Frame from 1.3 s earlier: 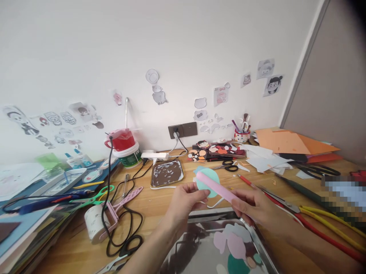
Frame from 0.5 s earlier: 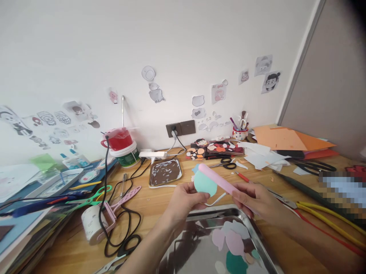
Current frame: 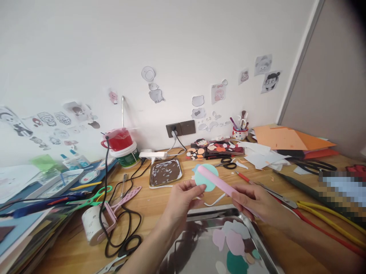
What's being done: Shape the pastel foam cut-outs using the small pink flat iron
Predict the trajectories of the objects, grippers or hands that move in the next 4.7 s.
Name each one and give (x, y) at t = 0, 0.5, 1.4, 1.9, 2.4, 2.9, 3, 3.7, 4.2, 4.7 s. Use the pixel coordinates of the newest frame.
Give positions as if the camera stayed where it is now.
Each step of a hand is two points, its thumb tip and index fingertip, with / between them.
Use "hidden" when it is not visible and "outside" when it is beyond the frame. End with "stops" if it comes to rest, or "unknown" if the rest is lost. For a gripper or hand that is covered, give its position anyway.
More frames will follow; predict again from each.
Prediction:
small pink flat iron: (226, 188) (224, 193) (235, 180) (227, 193) (231, 184) (231, 182) (230, 186) (227, 191) (226, 191) (237, 178)
mint green round foam cut-out: (206, 178) (215, 187) (212, 182) (215, 185) (211, 182) (205, 173) (202, 176) (213, 187) (208, 183) (200, 177)
left hand: (206, 186)/(204, 190) (214, 192)/(210, 198) (212, 191)/(208, 197) (214, 193)/(209, 198) (208, 189)/(205, 193) (198, 180)/(198, 179) (202, 184)/(202, 181) (216, 195)/(213, 194) (213, 194)/(211, 194) (203, 186)/(202, 181)
right hand: (232, 194)/(238, 207) (229, 197)/(233, 210) (237, 181)/(244, 196) (232, 196)/(237, 210) (236, 188)/(241, 201) (235, 188)/(241, 202) (234, 190)/(241, 206) (230, 194)/(239, 211) (230, 195)/(238, 210) (237, 181)/(240, 194)

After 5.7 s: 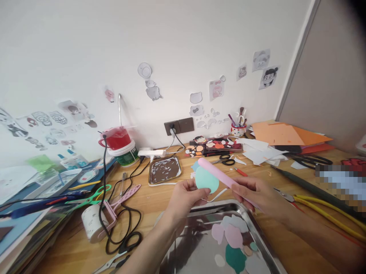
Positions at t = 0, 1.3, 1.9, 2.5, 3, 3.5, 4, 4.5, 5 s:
small pink flat iron: (228, 181) (224, 190) (231, 177) (225, 189) (224, 189) (239, 170) (225, 186) (228, 183) (227, 187)
right hand: (232, 185)/(236, 198) (229, 194)/(226, 201) (234, 182)/(235, 191) (231, 193)/(228, 199) (229, 193)/(225, 198) (240, 174)/(241, 185) (231, 192)/(224, 194) (233, 187)/(230, 195) (232, 190)/(229, 198)

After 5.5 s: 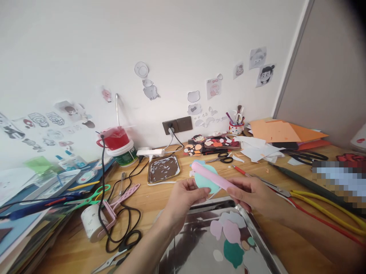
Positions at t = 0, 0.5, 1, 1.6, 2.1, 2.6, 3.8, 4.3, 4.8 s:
small pink flat iron: (223, 183) (229, 175) (239, 166) (222, 183) (226, 179) (240, 165) (228, 176) (224, 185) (226, 179)
mint green round foam cut-out: (208, 179) (203, 174) (201, 172) (209, 177) (206, 176) (203, 174) (208, 179) (204, 176) (203, 177)
left hand: (211, 189)/(209, 189) (203, 184)/(201, 184) (197, 179)/(195, 179) (209, 186)/(206, 184) (205, 184)/(203, 186) (201, 181)/(200, 182) (210, 188)/(207, 188) (206, 185)/(205, 183) (207, 186)/(205, 185)
right hand: (228, 188)/(228, 197) (233, 180)/(232, 187) (241, 167)/(240, 179) (228, 189)/(220, 190) (232, 185)/(229, 192) (241, 168)/(241, 180) (233, 182)/(231, 187) (229, 189)/(222, 189) (231, 185)/(228, 189)

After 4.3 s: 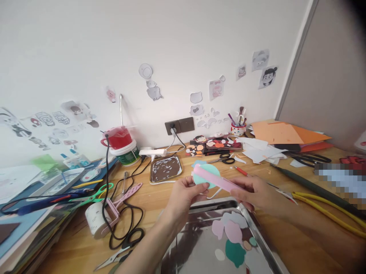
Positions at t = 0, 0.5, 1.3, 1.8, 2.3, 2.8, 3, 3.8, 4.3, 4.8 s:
small pink flat iron: (226, 185) (228, 179) (225, 186) (226, 181) (235, 171) (224, 186) (224, 186) (223, 188) (232, 175) (224, 188)
mint green round foam cut-out: (206, 176) (206, 177) (209, 181) (208, 180) (201, 173) (215, 180) (214, 180) (210, 177) (206, 173) (209, 176)
left hand: (209, 184)/(208, 183) (209, 185)/(207, 184) (216, 189)/(213, 186) (214, 189)/(211, 189) (202, 180)/(201, 180) (216, 188)/(212, 189) (217, 189)/(211, 191) (213, 186)/(208, 189) (207, 184)/(204, 186) (213, 185)/(209, 188)
right hand: (231, 189)/(224, 189) (234, 185)/(230, 189) (230, 192)/(222, 193) (232, 188)/(227, 193) (236, 176)/(238, 186) (229, 191)/(231, 200) (229, 190)/(233, 201) (230, 192)/(226, 196) (237, 179)/(238, 188) (229, 192)/(225, 195)

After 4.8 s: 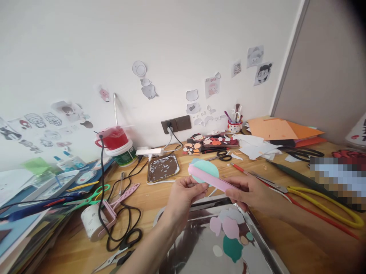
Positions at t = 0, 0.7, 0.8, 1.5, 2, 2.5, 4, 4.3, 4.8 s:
small pink flat iron: (220, 185) (235, 166) (229, 172) (229, 172) (225, 176) (222, 180) (225, 176) (231, 170) (226, 175)
mint green round foam cut-out: (205, 174) (202, 170) (202, 170) (205, 173) (206, 176) (213, 178) (207, 171) (206, 171) (209, 173)
left hand: (209, 183)/(206, 185) (203, 181)/(200, 182) (203, 181)/(201, 181) (204, 183)/(202, 182) (202, 182)/(201, 179) (210, 185)/(206, 182) (207, 183)/(203, 185) (205, 182)/(202, 184) (201, 179)/(201, 180)
right hand: (226, 189)/(221, 192) (237, 173)/(237, 181) (235, 178)/(231, 182) (235, 177)/(233, 183) (231, 184)/(223, 181) (230, 188)/(224, 186) (233, 182)/(230, 185) (236, 175)/(228, 176) (234, 182)/(227, 180)

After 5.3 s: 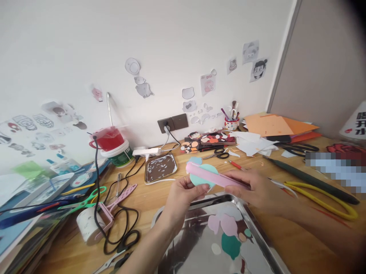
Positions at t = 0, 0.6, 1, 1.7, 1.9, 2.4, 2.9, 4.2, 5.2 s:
small pink flat iron: (218, 179) (222, 174) (225, 170) (219, 178) (218, 179) (225, 168) (220, 174) stops
mint green round foam cut-out: (204, 177) (200, 173) (197, 167) (204, 174) (203, 175) (200, 169) (202, 170) (204, 173) (204, 175)
left hand: (209, 187)/(209, 184) (202, 182)/(201, 181) (194, 175)/(192, 175) (205, 183)/(205, 179) (208, 186)/(206, 185) (199, 179)/(199, 180) (197, 178)/(197, 178) (202, 182)/(202, 181) (202, 182)/(200, 182)
right hand: (226, 187)/(220, 184) (231, 183)/(228, 185) (232, 175)/(233, 184) (226, 184)/(218, 183) (225, 186)/(219, 185) (231, 176)/(231, 183) (227, 182)/(219, 180) (227, 184)/(219, 182) (228, 183)/(220, 179)

